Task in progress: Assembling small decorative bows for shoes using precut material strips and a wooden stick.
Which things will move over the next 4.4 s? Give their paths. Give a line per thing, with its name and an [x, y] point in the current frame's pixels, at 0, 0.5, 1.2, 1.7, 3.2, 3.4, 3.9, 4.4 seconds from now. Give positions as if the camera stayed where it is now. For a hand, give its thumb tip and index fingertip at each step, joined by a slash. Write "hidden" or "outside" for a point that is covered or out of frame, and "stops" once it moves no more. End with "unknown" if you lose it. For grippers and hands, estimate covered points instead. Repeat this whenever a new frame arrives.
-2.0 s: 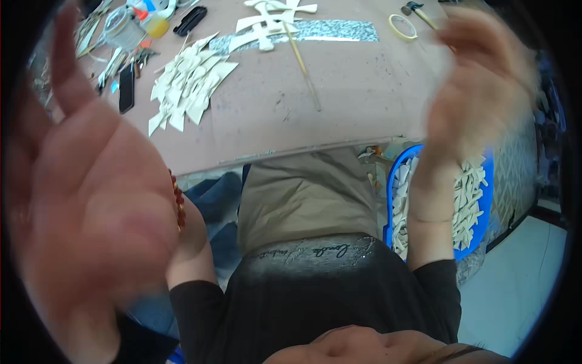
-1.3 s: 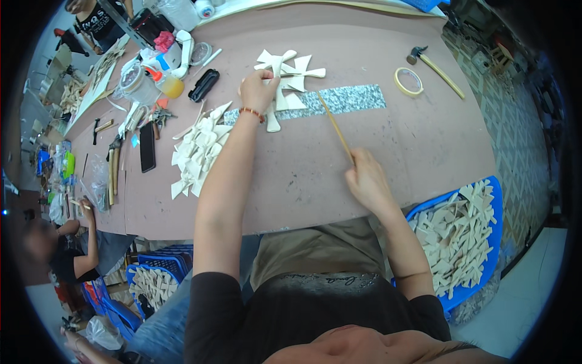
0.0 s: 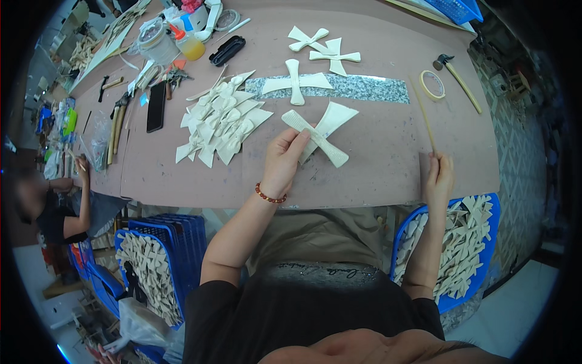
thin wooden stick: [425, 118] [339, 157] [342, 177] [342, 181] [355, 112] [365, 119] [338, 162] [342, 169]
cream cross-shaped bow piece: [317, 136] [306, 132] [330, 157] [329, 161] [338, 156] [320, 139] [311, 132] [319, 149]
left hand: [307, 134]/[315, 127] [290, 128]/[301, 122] [315, 134]/[318, 126] [313, 141]/[314, 140] [331, 161]/[339, 142] [303, 126]/[306, 122] [289, 124]/[293, 121] [305, 135]/[309, 134]
right hand: [433, 159]/[433, 154] [379, 193]/[375, 177] [359, 203]/[349, 212] [358, 206]/[354, 208] [351, 158]/[353, 144] [380, 172]/[376, 158] [370, 198]/[367, 187] [369, 195]/[367, 184]

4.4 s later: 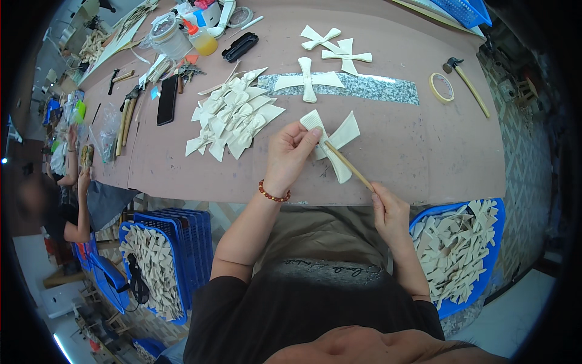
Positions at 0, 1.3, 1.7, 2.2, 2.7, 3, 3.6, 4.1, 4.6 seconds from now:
thin wooden stick: [350, 167] [340, 187] [346, 185] [434, 132] [436, 145] stops
cream cross-shaped bow piece: [328, 147] [334, 168] [340, 163] [319, 128] [337, 149] [340, 138] [341, 166] [334, 174] [332, 180]
left hand: [315, 132]/[320, 132] [305, 142]/[323, 148] [305, 135]/[323, 144] [297, 110]/[299, 108] [320, 130]/[318, 125] [327, 154]/[321, 141] [334, 142]/[334, 140] [321, 154]/[320, 164] [325, 176]/[327, 174]
right hand: [376, 194]/[374, 183] [355, 214]/[345, 223] [358, 214]/[347, 223] [446, 164]/[447, 160] [356, 176]/[349, 168] [391, 150]/[404, 136] [347, 185]/[341, 176] [342, 195]/[337, 186] [336, 196]/[333, 189]

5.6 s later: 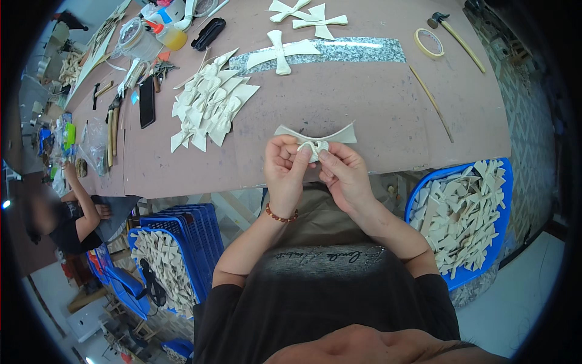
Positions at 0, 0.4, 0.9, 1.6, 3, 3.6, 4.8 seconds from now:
cream cross-shaped bow piece: [315, 147] [317, 146] [317, 156] [315, 173] [305, 156] [298, 148] [288, 151]
left hand: [304, 148]/[304, 148] [316, 153]/[312, 143] [318, 169]/[315, 161] [314, 187]/[312, 173] [289, 164]/[289, 157] [279, 154]/[279, 149] [275, 148]/[281, 148]
right hand: [322, 152]/[318, 148] [326, 156]/[324, 148] [324, 161]/[320, 158] [319, 177]/[323, 174] [317, 160]/[318, 156] [308, 156]/[312, 152] [297, 163]/[299, 157]

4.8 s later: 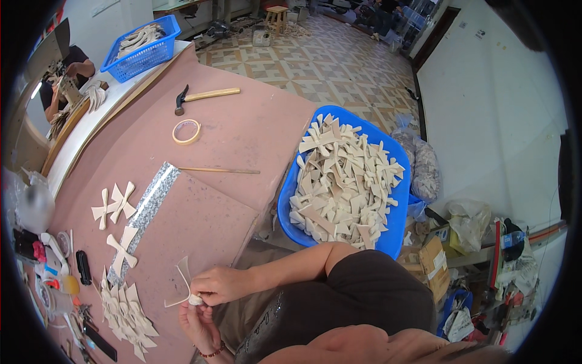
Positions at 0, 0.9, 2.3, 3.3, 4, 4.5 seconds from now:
cream cross-shaped bow piece: [193, 297] [196, 299] [205, 319] [209, 281] [193, 293] [197, 291]
left hand: [186, 302]/[190, 299] [192, 306]/[188, 304] [205, 332]/[205, 335] [214, 289]/[210, 294] [198, 304]/[197, 307] [197, 298]/[195, 299]
right hand: [203, 299]/[200, 295] [204, 302]/[208, 298] [207, 307]/[219, 306] [210, 275]/[225, 278] [200, 296]/[204, 287] [190, 289]/[201, 281]

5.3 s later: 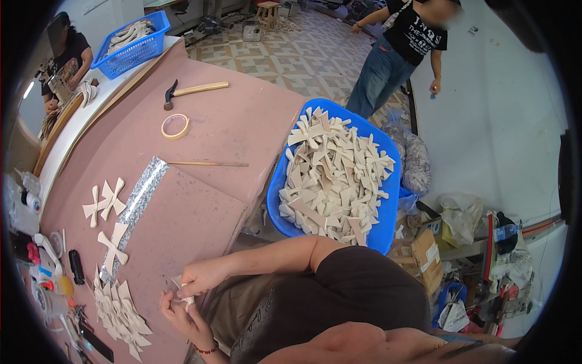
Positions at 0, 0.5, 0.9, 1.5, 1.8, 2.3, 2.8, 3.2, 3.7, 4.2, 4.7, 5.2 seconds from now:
cream cross-shaped bow piece: [185, 295] [202, 306] [180, 279] [200, 273] [203, 276] [199, 275] [207, 260] [201, 259] [207, 262] [203, 270] [206, 264] [212, 268]
left hand: [187, 304]/[182, 300] [184, 303]/[195, 307] [183, 289]/[185, 294] [199, 285]/[196, 290] [202, 286]/[196, 291] [203, 284]/[190, 279] [200, 265]/[191, 265] [201, 264]/[194, 270] [208, 270]/[202, 274] [202, 286]/[195, 281] [213, 279]/[207, 278] [218, 285]/[215, 287]
right hand: [179, 296]/[197, 297] [207, 308]/[214, 290] [193, 275]/[195, 268] [200, 264]/[210, 260] [204, 267]/[213, 261] [203, 264]/[209, 258] [208, 262]/[198, 260] [206, 258]/[201, 257] [209, 258]/[200, 257] [206, 257]/[209, 252] [213, 269]/[218, 264] [215, 269]/[223, 274]

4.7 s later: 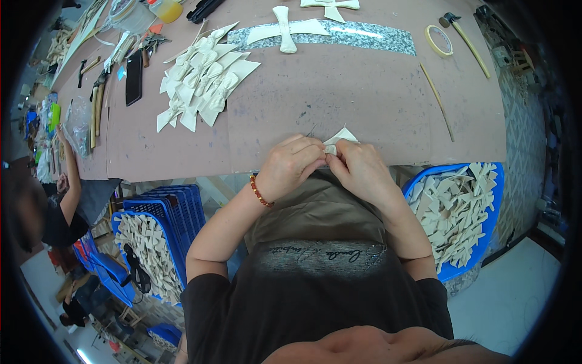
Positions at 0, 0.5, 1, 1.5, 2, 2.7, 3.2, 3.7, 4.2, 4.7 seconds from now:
cream cross-shaped bow piece: [334, 146] [335, 156] [330, 159] [318, 161] [305, 148] [311, 148] [307, 151] [309, 146] [333, 138] [329, 134]
left hand: [321, 162]/[321, 157] [318, 172]/[316, 170] [322, 172]/[319, 160] [301, 173]/[293, 155] [295, 153]/[288, 127] [304, 156]/[295, 154] [298, 152]/[291, 143] [302, 151]/[304, 136] [323, 139]/[319, 135] [326, 139]/[321, 135]
right hand: [333, 156]/[340, 159] [333, 158]/[335, 170] [342, 159]/[350, 162] [327, 171]/[331, 159] [317, 157]/[322, 148] [317, 157]/[322, 146] [316, 158]/[321, 150] [313, 154]/[321, 148] [338, 137]/[336, 129] [345, 133]/[340, 123]

